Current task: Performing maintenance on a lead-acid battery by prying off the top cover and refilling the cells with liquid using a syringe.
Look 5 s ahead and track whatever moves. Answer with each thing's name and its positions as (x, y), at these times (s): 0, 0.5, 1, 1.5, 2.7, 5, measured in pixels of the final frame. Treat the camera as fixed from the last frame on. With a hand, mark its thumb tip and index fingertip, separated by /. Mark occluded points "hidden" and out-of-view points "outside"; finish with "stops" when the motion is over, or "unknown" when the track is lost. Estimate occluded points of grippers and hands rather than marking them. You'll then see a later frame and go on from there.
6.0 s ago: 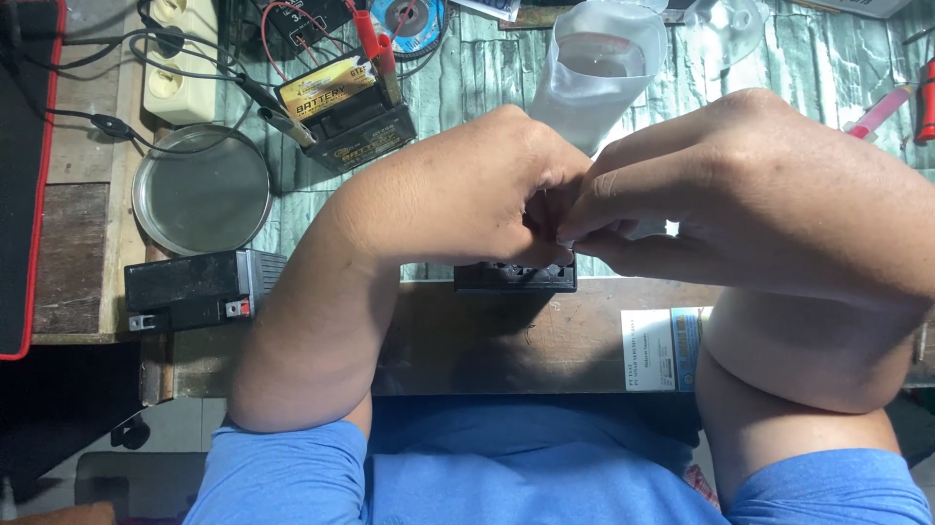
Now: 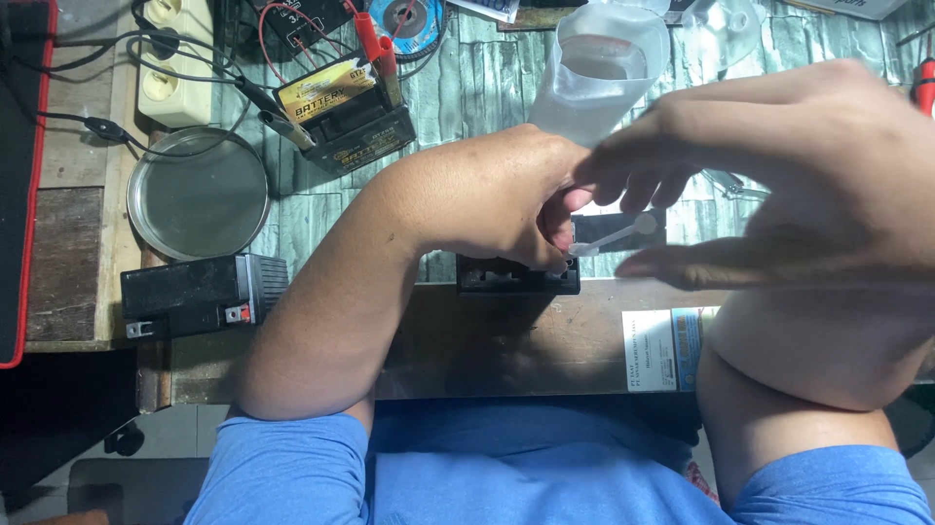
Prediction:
thin clear syringe with white plunger: (587, 246) (584, 243) (588, 250) (610, 256) (798, 196) (718, 149)
translucent plastic container with flip lid: (596, 73) (596, 73) (596, 73) (602, 76) (541, 92) (360, 233)
left hand: (554, 258)/(556, 219) (550, 266)/(571, 232) (555, 152)/(528, 74) (589, 152)/(592, 18) (545, 156)/(518, 80) (409, 267)/(375, 216)
right hand: (633, 295)/(584, 179) (584, 208)/(538, 254) (583, 213)/(552, 259) (603, 212)/(560, 261) outside/(751, 128) (875, 30)/(796, 28)

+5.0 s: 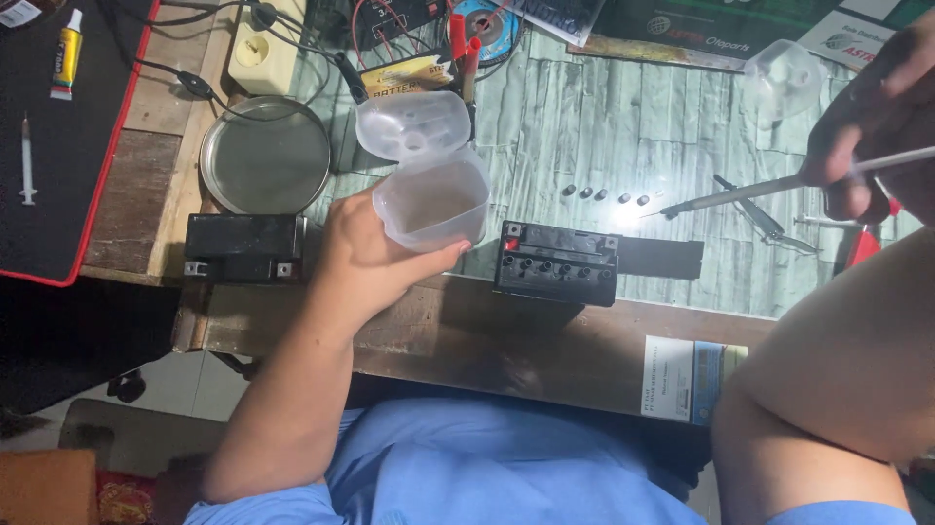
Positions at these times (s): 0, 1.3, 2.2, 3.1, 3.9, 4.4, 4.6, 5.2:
thin clear syringe with white plunger: (782, 184) (564, 143) (541, 125) (734, 206) (648, 244) (630, 248) (626, 246) (622, 246)
left hand: (461, 251)/(437, 197) (452, 256)/(436, 197) (446, 250)/(438, 187) (448, 282)/(367, 182) (618, 272)/(616, 233) (611, 270)/(626, 238) (608, 268)/(620, 239) (602, 265)/(620, 246)
right hand: outside/(877, 80) (680, 32)/(601, 50) (647, 21)/(618, 56) (804, 208)/(808, 167) (774, 240)/(703, 242) (625, 246)/(661, 246) stops

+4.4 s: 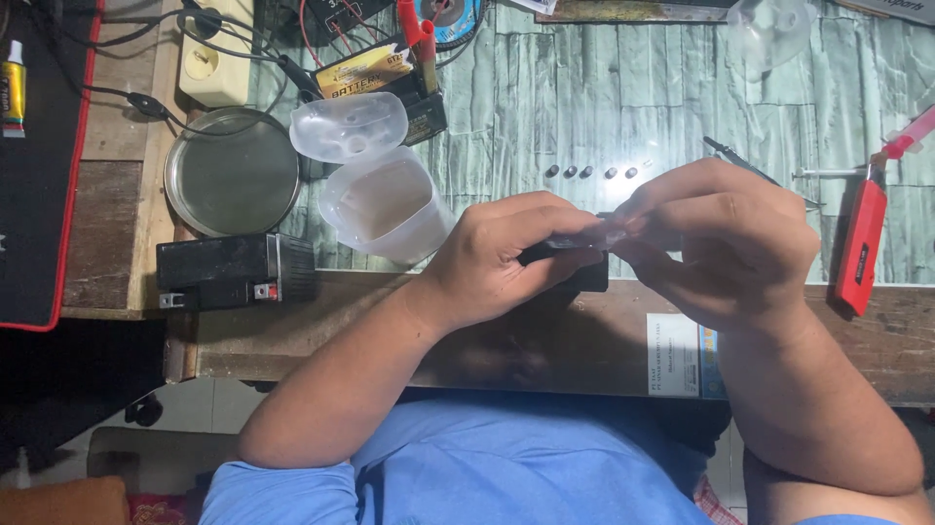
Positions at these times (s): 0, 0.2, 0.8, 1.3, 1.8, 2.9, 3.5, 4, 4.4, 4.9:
left hand: (594, 260)/(606, 226) (591, 258)/(600, 227) (585, 255)/(601, 235) (589, 260)/(601, 238) (589, 260)/(602, 241) (590, 255)/(598, 249) (589, 256)/(593, 248) (589, 260)/(600, 248) (590, 260)/(599, 242) (589, 264)/(594, 229)
right hand: (605, 234)/(643, 233) (603, 234)/(637, 233) (601, 236)/(640, 231) (620, 240)/(675, 210) (626, 225)/(719, 183) (677, 222)/(711, 181) (646, 225)/(695, 159) (649, 229)/(723, 182) (617, 257)/(679, 167) (616, 255)/(694, 196)

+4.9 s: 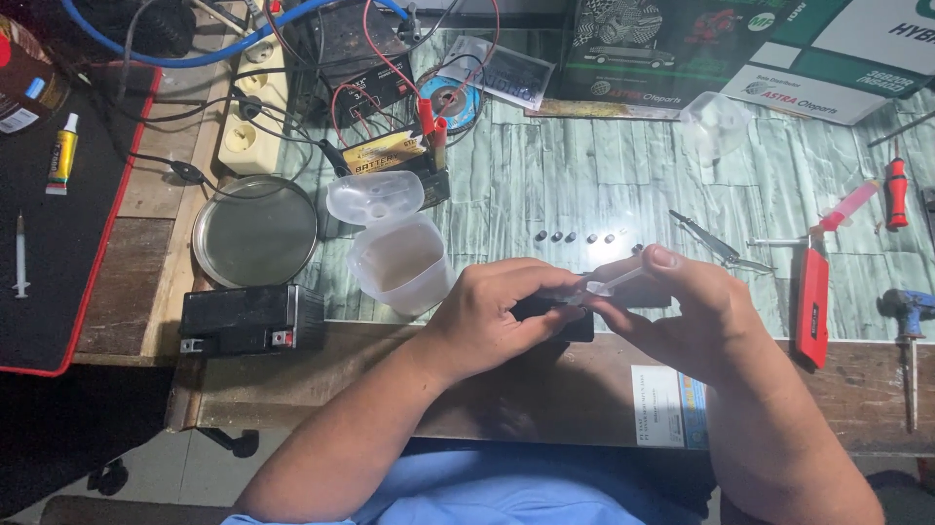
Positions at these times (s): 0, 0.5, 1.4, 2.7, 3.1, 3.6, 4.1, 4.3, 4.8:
thin clear syringe with white plunger: (599, 287) (729, 221) (501, 203) (468, 235) (524, 199) (633, 278) (604, 287) (595, 295) (588, 290)
left hand: (574, 314)/(577, 284) (431, 351)/(392, 355) (449, 298)/(354, 233) (445, 296)/(356, 232) (461, 314)/(330, 243) (558, 397)/(546, 340) (601, 367)/(598, 272) (601, 337)/(594, 294) (576, 305)/(584, 300)
right hand: (597, 307)/(652, 256) (737, 221)/(842, 203) (504, 191)/(606, 133) (484, 233)/(507, 208) (574, 179)/(611, 157) (658, 259)/(682, 240) (602, 289)/(628, 262) (591, 296)/(604, 277) (605, 300)/(608, 280)

